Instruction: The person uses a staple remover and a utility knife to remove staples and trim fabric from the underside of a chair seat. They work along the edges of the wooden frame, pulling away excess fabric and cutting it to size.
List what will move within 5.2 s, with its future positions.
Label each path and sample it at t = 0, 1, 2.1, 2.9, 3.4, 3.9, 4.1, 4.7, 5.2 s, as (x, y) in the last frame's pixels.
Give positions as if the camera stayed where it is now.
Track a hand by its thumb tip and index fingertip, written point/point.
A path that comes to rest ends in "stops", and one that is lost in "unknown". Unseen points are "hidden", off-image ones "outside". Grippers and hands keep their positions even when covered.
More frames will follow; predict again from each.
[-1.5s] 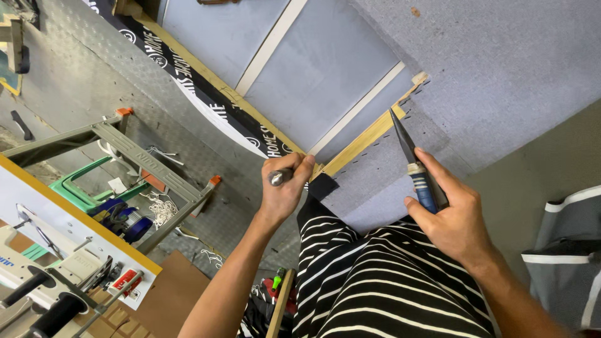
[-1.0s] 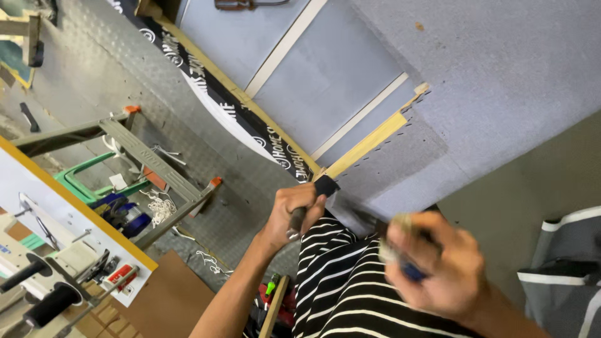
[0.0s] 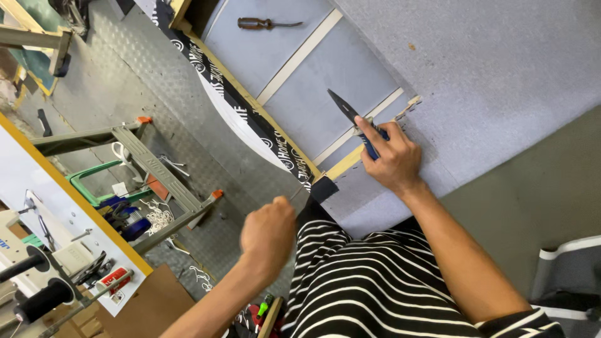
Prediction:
blue-handled needle-nose pliers: (362, 129) (359, 131) (360, 129) (425, 109) (442, 122) (432, 140) (445, 140) (424, 132) (411, 131)
dark-handled staple remover with metal cap: (285, 208) (275, 182) (278, 107) (350, 131) (326, 147) (332, 104) (328, 110) (356, 113) (352, 115)
left hand: (283, 216)/(280, 212) (268, 198)/(266, 176) (289, 108)/(291, 112) (360, 136)/(347, 131) (341, 149)/(330, 147) (348, 106)/(334, 110) (342, 114)/(328, 120) (364, 121)/(350, 121) (362, 122)/(352, 119)
right hand: (370, 144)/(358, 115) (368, 145)/(357, 120) (368, 145)/(357, 120) (394, 135)/(430, 70) (416, 163)/(454, 111) (410, 174)/(440, 126) (421, 174)/(453, 127) (408, 168)/(433, 115) (399, 167)/(418, 115)

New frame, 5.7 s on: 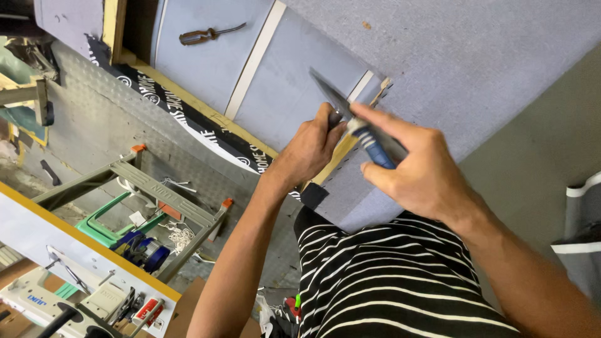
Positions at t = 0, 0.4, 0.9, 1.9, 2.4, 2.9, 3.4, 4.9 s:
blue-handled needle-nose pliers: (357, 125) (412, 73) (428, 97) (386, 139) (388, 132) (401, 92) (385, 99) (405, 135)
dark-handled staple remover with metal cap: (333, 119) (334, 115) (234, 211) (239, 155) (269, 130) (327, 105) (337, 109) (220, 165)
left hand: (344, 123)/(330, 122) (342, 124)/(327, 124) (256, 194)/(253, 209) (263, 141)/(249, 167) (287, 129)/(268, 146) (334, 113)/(320, 125) (342, 119)/(329, 126) (243, 143)/(237, 172)
right hand: (365, 158)/(359, 94) (378, 120)/(404, 46) (413, 150)/(432, 86) (383, 183)/(386, 123) (387, 177)/(389, 116) (385, 143)/(408, 79) (378, 135)/(384, 71) (401, 179)/(409, 118)

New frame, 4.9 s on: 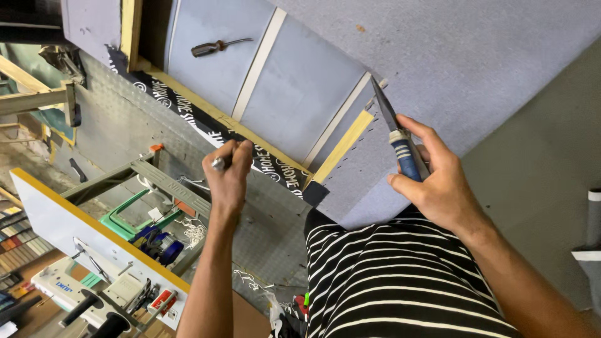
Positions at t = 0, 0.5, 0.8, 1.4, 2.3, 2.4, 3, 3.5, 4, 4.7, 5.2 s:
blue-handled needle-nose pliers: (398, 135) (405, 130) (399, 132) (376, 126) (322, 135) (334, 123) (373, 139) (367, 145) (379, 131) (339, 126) (312, 123)
dark-handled staple remover with metal cap: (224, 161) (250, 116) (252, 119) (299, 115) (295, 127) (263, 143) (209, 195) (209, 148) (227, 125) (210, 92) (218, 88)
left hand: (245, 142)/(239, 168) (270, 113)/(252, 133) (273, 115)/(254, 135) (310, 122)/(288, 129) (306, 137)/(291, 143) (281, 147)/(271, 158) (202, 186)/(202, 207) (233, 131)/(221, 156) (252, 118)/(239, 139) (239, 84)/(226, 109) (247, 84)/(231, 109)
right hand: (393, 178)/(402, 119) (397, 174)/(406, 115) (391, 174)/(399, 115) (377, 168)/(382, 109) (336, 166)/(318, 109) (350, 159)/(338, 101) (370, 177)/(375, 121) (369, 180)/(370, 125) (377, 163)/(382, 112) (331, 154)/(341, 108) (306, 153)/(314, 105)

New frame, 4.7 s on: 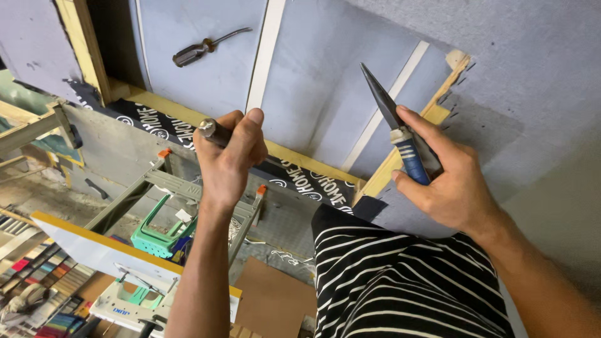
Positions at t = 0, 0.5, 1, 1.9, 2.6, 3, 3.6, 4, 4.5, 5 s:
blue-handled needle-nose pliers: (401, 134) (365, 142) (374, 189) (432, 183) (403, 207) (404, 204) (406, 195) (397, 188) (413, 165) (420, 133)
dark-handled staple remover with metal cap: (218, 133) (227, 126) (297, 131) (286, 243) (220, 197) (229, 190) (235, 184) (239, 178) (326, 116) (312, 134)
left hand: (254, 111)/(245, 149) (265, 109)/(252, 150) (312, 133)/(306, 148) (307, 287)/(294, 287) (252, 172)/(234, 198) (262, 170)/(241, 196) (270, 167)/(244, 193) (274, 162)/(248, 187) (338, 126)/(318, 141) (327, 142)/(309, 155)
right hand: (396, 173)/(401, 109) (362, 181)/(365, 116) (364, 234)/(393, 158) (412, 237)/(443, 148) (397, 260)/(410, 177) (392, 254)/(408, 176) (392, 243)/(413, 167) (383, 236)/(401, 158) (348, 202)/(391, 92) (403, 188)/(424, 98)

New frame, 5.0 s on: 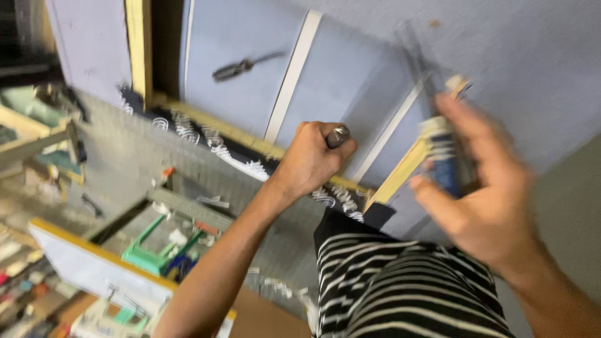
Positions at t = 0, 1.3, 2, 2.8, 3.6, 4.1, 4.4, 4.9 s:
blue-handled needle-nose pliers: (435, 127) (443, 131) (426, 125) (414, 129) (407, 133) (403, 130) (444, 65) (395, 72)
dark-handled staple remover with metal cap: (336, 137) (255, 157) (289, 95) (285, 102) (285, 103) (294, 103) (311, 107) (303, 125)
left hand: (348, 144)/(332, 155) (292, 148)/(269, 170) (312, 100)/(292, 122) (307, 102)/(290, 127) (308, 105)/(288, 129) (314, 105)/(291, 127) (327, 110)/(309, 134) (321, 125)/(307, 143)
right hand: (420, 175)/(438, 98) (423, 177)/(451, 112) (409, 172)/(431, 104) (400, 176)/(418, 108) (395, 180)/(412, 114) (394, 177)/(409, 111) (358, 126)/(385, 28) (401, 140)/(400, 50)

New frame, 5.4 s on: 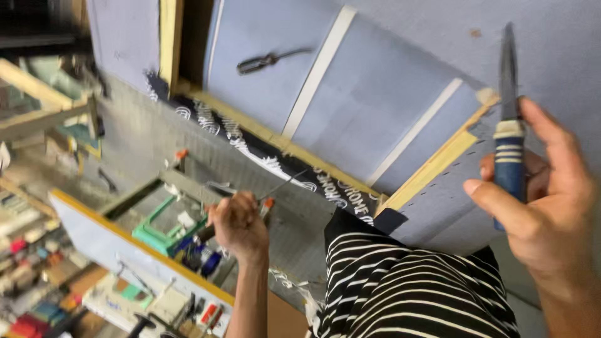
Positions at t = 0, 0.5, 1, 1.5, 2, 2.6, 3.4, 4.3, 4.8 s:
blue-handled needle-nose pliers: (509, 129) (516, 126) (381, 200) (334, 198) (328, 209) (338, 220) (337, 208) (351, 213) (355, 207)
dark-handled staple remover with metal cap: (246, 207) (246, 239) (224, 202) (284, 145) stops
left hand: (220, 196)/(225, 220) (202, 238)/(213, 259) (235, 179)/(242, 189) (294, 126)/(281, 139) stops
right hand: (469, 179)/(517, 103) (487, 178)/(531, 103) (386, 230)/(371, 180) (336, 224)/(325, 192) (324, 227)/(326, 195) (339, 247)/(337, 210) (331, 220)/(332, 214) (354, 240)/(353, 203) (348, 229)/(355, 203)

